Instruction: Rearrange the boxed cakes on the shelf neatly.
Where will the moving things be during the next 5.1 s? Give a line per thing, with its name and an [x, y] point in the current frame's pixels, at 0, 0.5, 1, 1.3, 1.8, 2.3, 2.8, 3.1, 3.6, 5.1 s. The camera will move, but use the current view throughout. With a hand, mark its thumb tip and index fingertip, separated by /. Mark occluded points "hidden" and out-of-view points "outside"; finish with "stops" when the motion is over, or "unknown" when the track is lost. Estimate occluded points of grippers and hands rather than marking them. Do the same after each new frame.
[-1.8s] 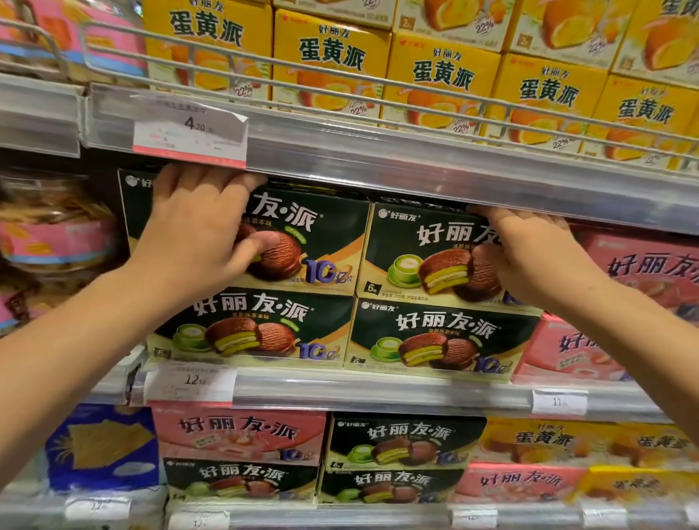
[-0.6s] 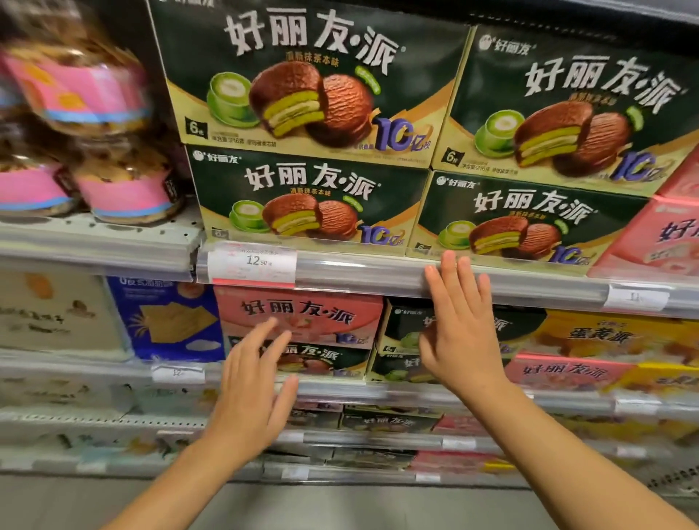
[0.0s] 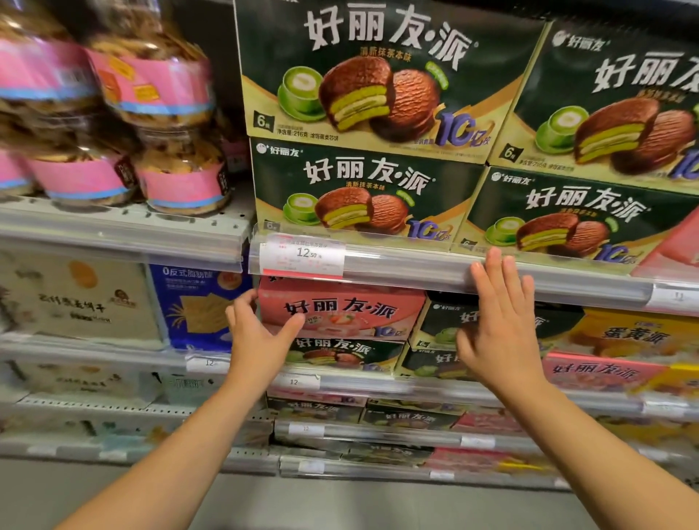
light pink strawberry pie box: [341, 313] [336, 315] [343, 419] [448, 466] outside outside outside outside outside [606, 322]
yellow egg yolk pie box: [633, 337] [633, 337] [633, 337] [633, 337] [633, 337] [633, 337] [638, 335] [629, 332] [643, 345] [502, 487]
left hand: [301, 315]/[259, 288] [289, 318]/[264, 284] [277, 428]/[273, 399] [384, 442]/[378, 412] [667, 500]/[615, 446] outside/[682, 437] [636, 349]/[630, 311] [629, 336]/[618, 309] [644, 370]/[640, 319] [517, 500]/[481, 435]
right hand: [464, 330]/[478, 261] [466, 328]/[479, 262] [382, 438]/[425, 366] [501, 488]/[515, 445] outside outside outside outside outside [639, 340]/[673, 340]

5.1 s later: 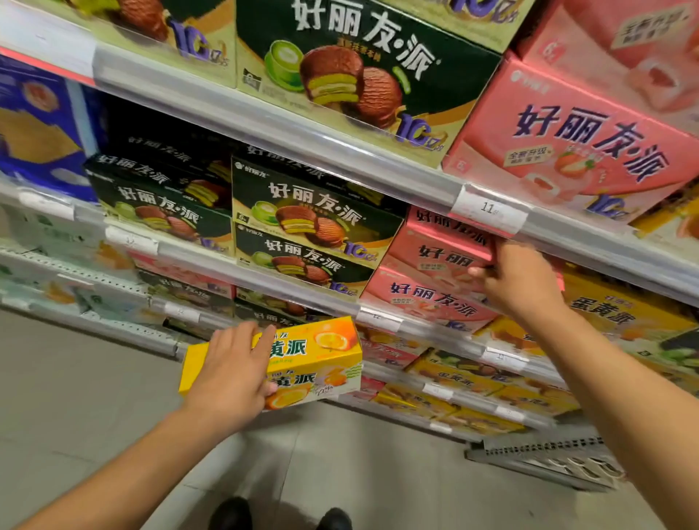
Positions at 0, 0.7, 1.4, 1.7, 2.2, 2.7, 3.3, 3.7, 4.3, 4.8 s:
light pink strawberry pie box: [464, 256] [464, 255] [430, 253] stops
yellow egg yolk pie box: [275, 366] [297, 353] [534, 485] outside outside outside outside outside outside outside
dark green matcha pie box: [672, 355] [672, 355] [672, 355] [672, 355] [672, 355] [685, 342] [695, 355] [613, 406] [519, 416] [542, 415]
left hand: [282, 378]/[275, 318] [304, 365]/[300, 306] [518, 485]/[532, 411] [638, 511]/[604, 427] outside/[676, 430] outside outside [654, 461]/[646, 402] [557, 472]/[536, 410] [584, 474]/[562, 407]
right hand: [469, 268]/[497, 272] [464, 277]/[478, 255] outside/[590, 465] outside outside outside outside outside outside outside

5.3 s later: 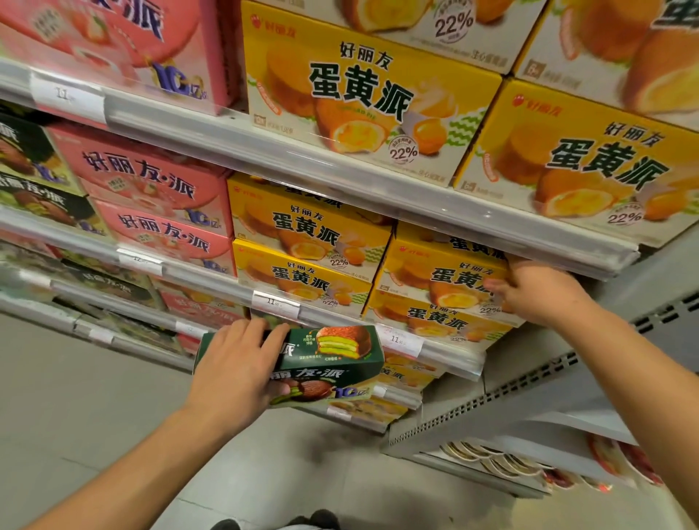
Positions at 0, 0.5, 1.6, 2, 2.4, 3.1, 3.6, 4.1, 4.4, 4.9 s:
yellow egg yolk pie box: [453, 273] [467, 280] stops
dark green matcha pie box: [293, 363] [299, 366] outside outside outside outside outside outside outside outside
left hand: [278, 410]/[274, 341] [293, 405]/[286, 335] outside outside outside outside outside outside outside outside
right hand: [485, 282]/[496, 279] [415, 345]/[413, 289] outside outside outside outside outside outside outside outside

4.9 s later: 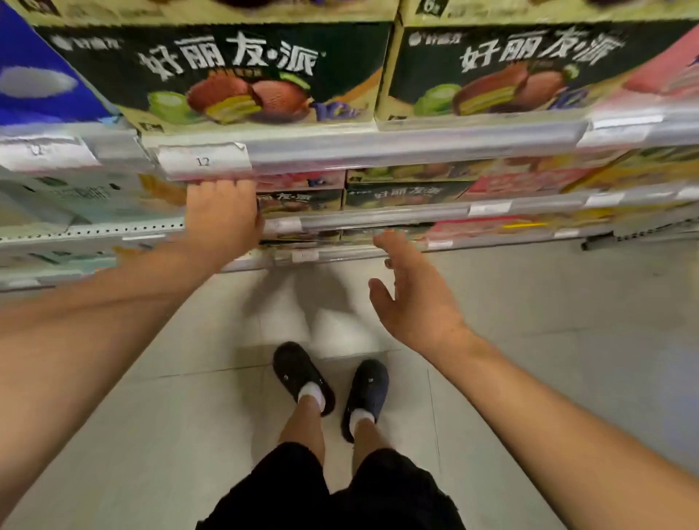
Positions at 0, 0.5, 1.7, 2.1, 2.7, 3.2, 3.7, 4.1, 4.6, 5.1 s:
bright pink strawberry pie box: [295, 180] [283, 180] [425, 344] [666, 465] outside outside outside outside [615, 341] [610, 340]
left hand: [253, 219]/[238, 202] [246, 170]/[231, 149] [400, 368]/[406, 268] [627, 437]/[607, 246] outside outside outside outside/[638, 314] [564, 377]/[545, 350] [558, 376]/[543, 349]
right hand: [371, 280]/[374, 237] [393, 336]/[391, 298] [495, 411]/[569, 347] outside outside outside outside outside [624, 171]/[637, 172] [623, 165]/[629, 179]

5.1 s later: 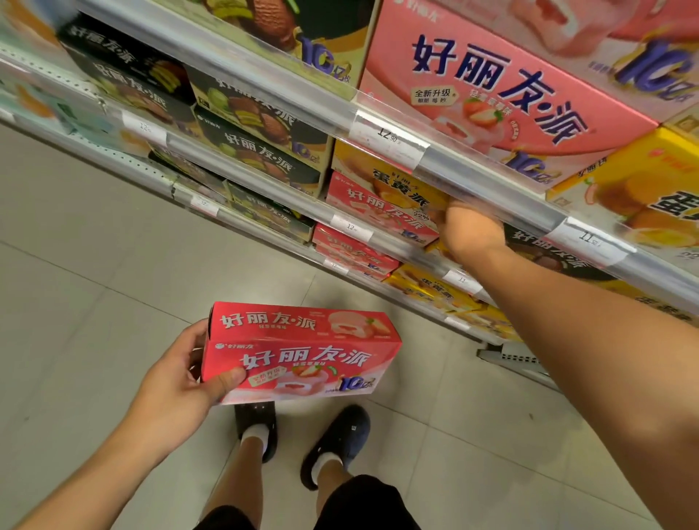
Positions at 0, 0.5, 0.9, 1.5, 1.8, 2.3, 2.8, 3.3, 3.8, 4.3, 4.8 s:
bright pink strawberry pie box: [300, 355] [265, 352] [333, 231] [387, 195] [402, 190] [411, 193] [405, 186] stops
yellow egg yolk pie box: [395, 186] [378, 232] [411, 343] [419, 354] [418, 350] [416, 351] [412, 355] [404, 355] [435, 353] [456, 388] [404, 394]
dark green matcha pie box: [552, 257] [552, 257] [552, 257] [552, 257] [552, 257] [552, 257] [552, 257] [552, 257] [552, 257] [527, 244] [513, 279]
left hand: [242, 373]/[227, 326] [222, 364]/[199, 326] [284, 244]/[272, 208] [337, 193]/[332, 156] [360, 177]/[345, 159] [371, 175]/[367, 172] [361, 213]/[367, 186] [365, 337]/[369, 268] [396, 364]/[379, 309] [424, 412]/[391, 353] [363, 409]/[350, 363]
right hand: [449, 224]/[446, 238] [416, 283]/[435, 244] [470, 400]/[482, 325] [471, 401]/[482, 334] [467, 400]/[482, 333] [464, 399]/[480, 335] [460, 406]/[476, 342] [450, 413]/[468, 345] [541, 295]/[564, 275] [561, 269]/[571, 285] [543, 317]/[577, 284]

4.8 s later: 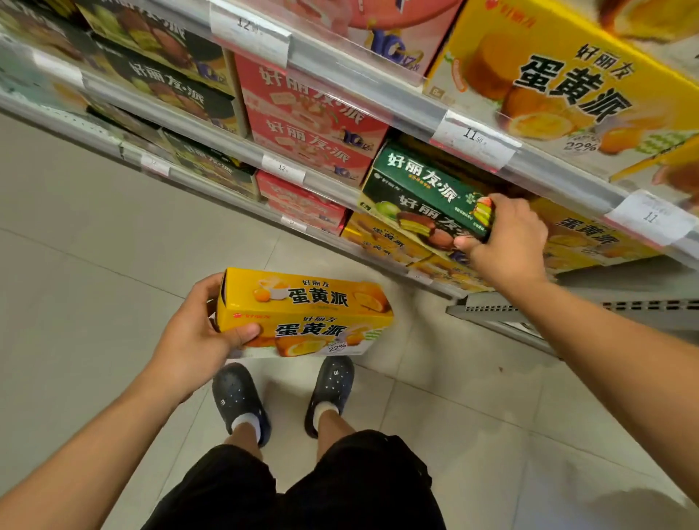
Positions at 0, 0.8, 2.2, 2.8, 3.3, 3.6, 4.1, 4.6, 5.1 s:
yellow egg yolk pie box: [306, 315] [413, 200] [432, 179] [443, 183] [443, 183] [443, 183] [443, 183] [443, 183] hidden
dark green matcha pie box: [428, 202] [472, 362] [478, 323] [447, 321] [106, 315] outside outside outside outside
left hand: [258, 327]/[235, 277] [373, 203]/[364, 152] [416, 161]/[416, 154] [393, 263]/[395, 243] outside outside outside outside outside
right hand: [455, 238]/[489, 203] [514, 421]/[531, 361] [513, 366]/[530, 317] [485, 361]/[490, 306] [197, 284]/[240, 154] outside outside outside outside

